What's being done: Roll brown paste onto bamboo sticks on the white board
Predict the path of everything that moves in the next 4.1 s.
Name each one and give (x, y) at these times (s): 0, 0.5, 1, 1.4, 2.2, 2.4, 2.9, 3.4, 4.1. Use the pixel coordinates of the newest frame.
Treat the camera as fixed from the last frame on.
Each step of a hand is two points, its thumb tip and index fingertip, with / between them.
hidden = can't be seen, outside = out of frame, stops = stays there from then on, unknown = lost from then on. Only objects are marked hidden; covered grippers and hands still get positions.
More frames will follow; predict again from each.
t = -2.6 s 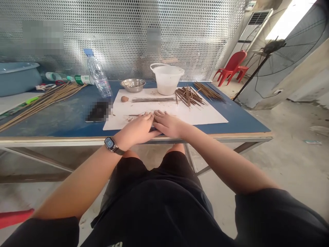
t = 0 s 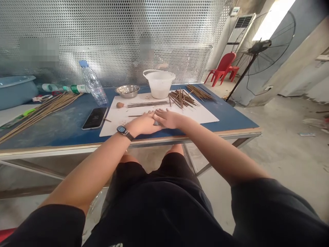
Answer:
thin brown paste-coated stick: (148, 116) (147, 120) (148, 119) (148, 118) (149, 116) (147, 119) (150, 117) (149, 120) (154, 123)
left hand: (163, 128)/(163, 116) (161, 139)/(156, 121) (160, 131)/(160, 119) (162, 126)/(163, 119) (166, 129)/(165, 123) (169, 136)/(168, 120) (169, 130)/(165, 110) (130, 95)/(128, 102) (121, 89)/(124, 101)
right hand: (151, 118)/(151, 115) (155, 133)/(154, 121) (150, 125)/(152, 117) (150, 118)/(153, 116) (153, 118)/(155, 117) (158, 126)/(159, 117) (159, 119)/(158, 115) (150, 114)/(153, 109) (147, 119)/(150, 111)

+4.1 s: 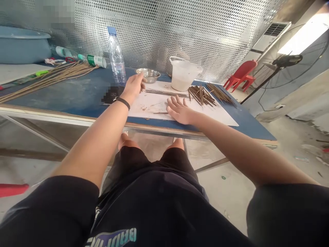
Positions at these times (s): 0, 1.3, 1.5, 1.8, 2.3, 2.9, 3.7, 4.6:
thin brown paste-coated stick: (170, 113) (162, 102) (163, 104) (160, 110) (164, 105) (165, 111) (169, 113) (166, 104)
left hand: (145, 68)/(145, 82) (143, 83)/(141, 89) (138, 74)/(136, 84) (138, 70)/(136, 84) (134, 67)/(135, 84) (140, 66)/(138, 84) (140, 67)/(139, 85) (140, 78)/(135, 84)
right hand: (165, 107)/(166, 100) (149, 92)/(153, 89) (148, 89)/(151, 84) (145, 103)/(151, 96) (147, 91)/(146, 84) (162, 104)/(163, 98) (170, 104)/(169, 98) (193, 98)/(190, 99)

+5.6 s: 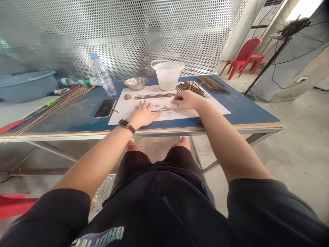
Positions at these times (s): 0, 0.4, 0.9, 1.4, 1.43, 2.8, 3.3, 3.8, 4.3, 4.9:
left hand: (161, 111)/(150, 103) (159, 130)/(145, 114) (162, 113)/(151, 103) (163, 120)/(152, 109) (162, 118)/(152, 107) (152, 126)/(146, 113) (152, 123)/(142, 108) (155, 119)/(149, 105) (150, 120)/(145, 110) (152, 125)/(144, 112)
right hand: (172, 103)/(174, 105) (173, 103)/(176, 105) (173, 102)/(177, 105) (173, 103)/(176, 105) (173, 103)/(176, 105) (159, 108)/(158, 111) (146, 117)/(149, 110) (148, 114)/(149, 109) (151, 116)/(155, 112) (151, 121)/(157, 111)

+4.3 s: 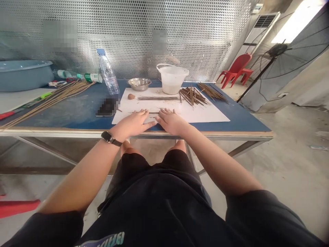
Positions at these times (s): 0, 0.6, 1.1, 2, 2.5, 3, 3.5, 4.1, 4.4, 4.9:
left hand: (155, 121)/(149, 111) (156, 127)/(147, 113) (153, 122)/(145, 110) (151, 127)/(141, 113) (150, 127)/(140, 114) (146, 120)/(139, 110) (153, 120)/(142, 108) (150, 122)/(140, 111) (156, 117)/(153, 109) (158, 121)/(154, 111)
right hand: (155, 117)/(158, 114) (156, 123)/(161, 113) (157, 119)/(162, 111) (159, 123)/(166, 114) (165, 123)/(169, 113) (162, 114)/(168, 108) (153, 114)/(160, 108) (154, 116)/(161, 110) (153, 112)/(154, 108) (154, 117)/(153, 111)

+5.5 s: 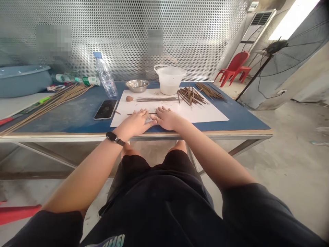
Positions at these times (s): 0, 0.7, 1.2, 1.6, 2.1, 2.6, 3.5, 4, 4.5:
thin brown paste-coated stick: (152, 113) (152, 114) (151, 116) (150, 115) (149, 114) (147, 119) stops
left hand: (155, 122)/(149, 113) (154, 122)/(148, 113) (154, 131)/(147, 118) (146, 121)/(140, 112) (148, 121)/(138, 108) (148, 131)/(139, 116) (148, 127)/(137, 113) (146, 131)/(135, 115) (144, 131)/(135, 116)
right hand: (150, 117)/(153, 113) (151, 116)/(155, 112) (152, 125)/(158, 116) (152, 117)/(157, 111) (150, 117)/(156, 111) (144, 129)/(151, 118) (150, 122)/(156, 114) (153, 129)/(157, 117) (156, 128)/(159, 117)

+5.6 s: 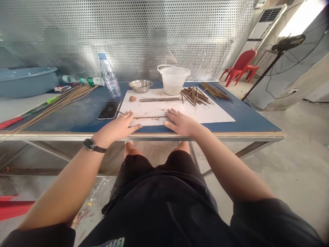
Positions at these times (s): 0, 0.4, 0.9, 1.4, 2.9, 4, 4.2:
left hand: (140, 124)/(133, 112) (129, 119)/(129, 116) (127, 121)/(130, 120) (127, 116)/(128, 116) (124, 109)/(123, 111) (135, 99)/(133, 100) (134, 99)/(132, 100)
right hand: (163, 121)/(166, 111) (175, 113)/(176, 111) (176, 113)/(178, 115) (177, 113)/(178, 115) (176, 114)/(176, 117) (146, 125)/(149, 119) (148, 124)/(149, 121)

